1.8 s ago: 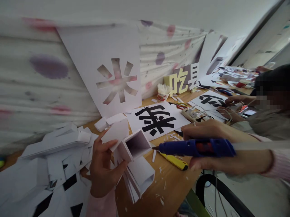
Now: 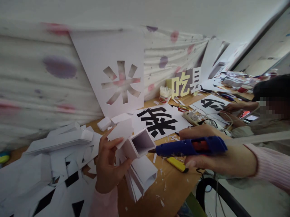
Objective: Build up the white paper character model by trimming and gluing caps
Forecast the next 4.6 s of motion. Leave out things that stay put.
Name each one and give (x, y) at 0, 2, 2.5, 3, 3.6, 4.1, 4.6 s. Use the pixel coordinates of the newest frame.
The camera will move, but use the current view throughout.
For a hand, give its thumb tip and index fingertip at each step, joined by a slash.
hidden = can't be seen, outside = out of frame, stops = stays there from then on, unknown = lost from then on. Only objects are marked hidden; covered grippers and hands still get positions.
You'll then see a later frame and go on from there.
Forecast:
blue hot glue gun: (191, 147) (190, 126) (170, 132) (169, 132) (169, 133) (172, 134) (173, 138)
right hand: (185, 166)/(194, 159) (176, 142)/(179, 140) (151, 148)/(164, 145) (152, 146)/(171, 147) (152, 148)/(169, 145) (153, 151)/(169, 147) unknown

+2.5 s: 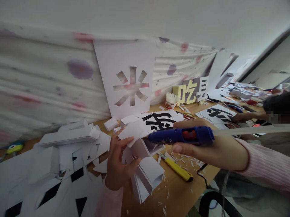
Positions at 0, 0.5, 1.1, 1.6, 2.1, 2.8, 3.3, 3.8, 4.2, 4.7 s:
blue hot glue gun: (182, 136) (181, 135) (181, 136) (184, 138) (185, 141) (187, 146) (193, 157) (192, 158) (194, 159) (198, 169)
right hand: (166, 148)/(175, 147) (167, 146)/(182, 150) stops

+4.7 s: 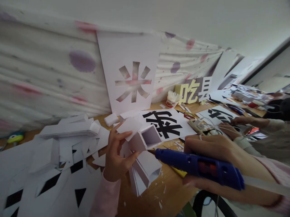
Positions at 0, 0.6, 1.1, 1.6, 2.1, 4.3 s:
blue hot glue gun: (199, 166) (199, 164) (200, 161) (203, 159) (208, 153) (189, 154)
white paper character model: (142, 155) (142, 154) (141, 154) (142, 153) (142, 153) (148, 157)
right hand: (180, 181)/(191, 166) (179, 179)/(192, 166) (181, 174)/(192, 162) (185, 170)/(195, 161) (190, 159)/(203, 158) unknown

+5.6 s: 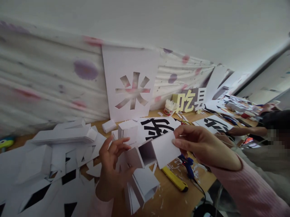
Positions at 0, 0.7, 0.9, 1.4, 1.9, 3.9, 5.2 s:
white paper character model: (138, 166) (133, 169) (132, 168) (134, 165) (133, 168) (139, 165) (137, 165)
white square paper cap: (166, 149) (150, 150) (150, 150) (147, 148) (144, 154) (128, 158) (130, 171)
left hand: (133, 163)/(113, 138) (135, 161)/(114, 137) (133, 162)/(114, 137) (134, 161)/(112, 136) (134, 162)/(113, 137) (117, 175)/(124, 147) (123, 155)/(126, 153)
right hand: (171, 144)/(175, 142) (154, 147)/(161, 145) (152, 146)/(160, 144) (153, 175)/(143, 138) (146, 168)/(136, 125) (136, 168)/(134, 145) (138, 170)/(131, 155)

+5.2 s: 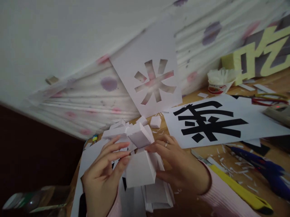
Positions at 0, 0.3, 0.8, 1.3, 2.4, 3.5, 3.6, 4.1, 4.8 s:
white paper character model: (147, 164) (143, 169) (146, 167) (150, 163) (162, 152) (159, 154) (159, 154) (153, 153) (159, 150)
white square paper cap: (140, 169) (146, 183) (150, 186) (150, 157) (169, 126) (158, 128) (158, 128) (146, 131) (146, 139)
right hand: (156, 168)/(145, 153) (163, 175)/(147, 162) (165, 175)/(149, 161) (159, 162)/(152, 145) (170, 139)/(165, 123) (161, 143)/(160, 126) (162, 143)/(160, 126) (155, 143)/(157, 128) (155, 148)/(159, 141)

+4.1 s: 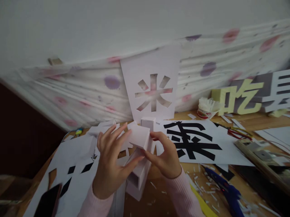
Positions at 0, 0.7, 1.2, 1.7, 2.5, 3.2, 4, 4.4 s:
white paper character model: (140, 158) (146, 156) (143, 152) (141, 155) (162, 158) (161, 160) (160, 156) (161, 156)
white square paper cap: (139, 136) (136, 143) (130, 152) (129, 156) (153, 134) (170, 139) (161, 131) (161, 131)
left hand: (139, 150)/(132, 131) (138, 155)/(133, 136) (122, 162)/(122, 148) (121, 168)/(122, 153) (154, 147)/(136, 122) (164, 151)/(160, 133) (160, 143)/(156, 130) (160, 142)/(155, 130)
right hand: (143, 149)/(148, 136) (142, 154)/(148, 148) (141, 159)/(141, 161) (141, 164)/(139, 164) (161, 145)/(157, 128) (189, 151)/(178, 136) (185, 134)/(162, 136) (187, 134)/(163, 136)

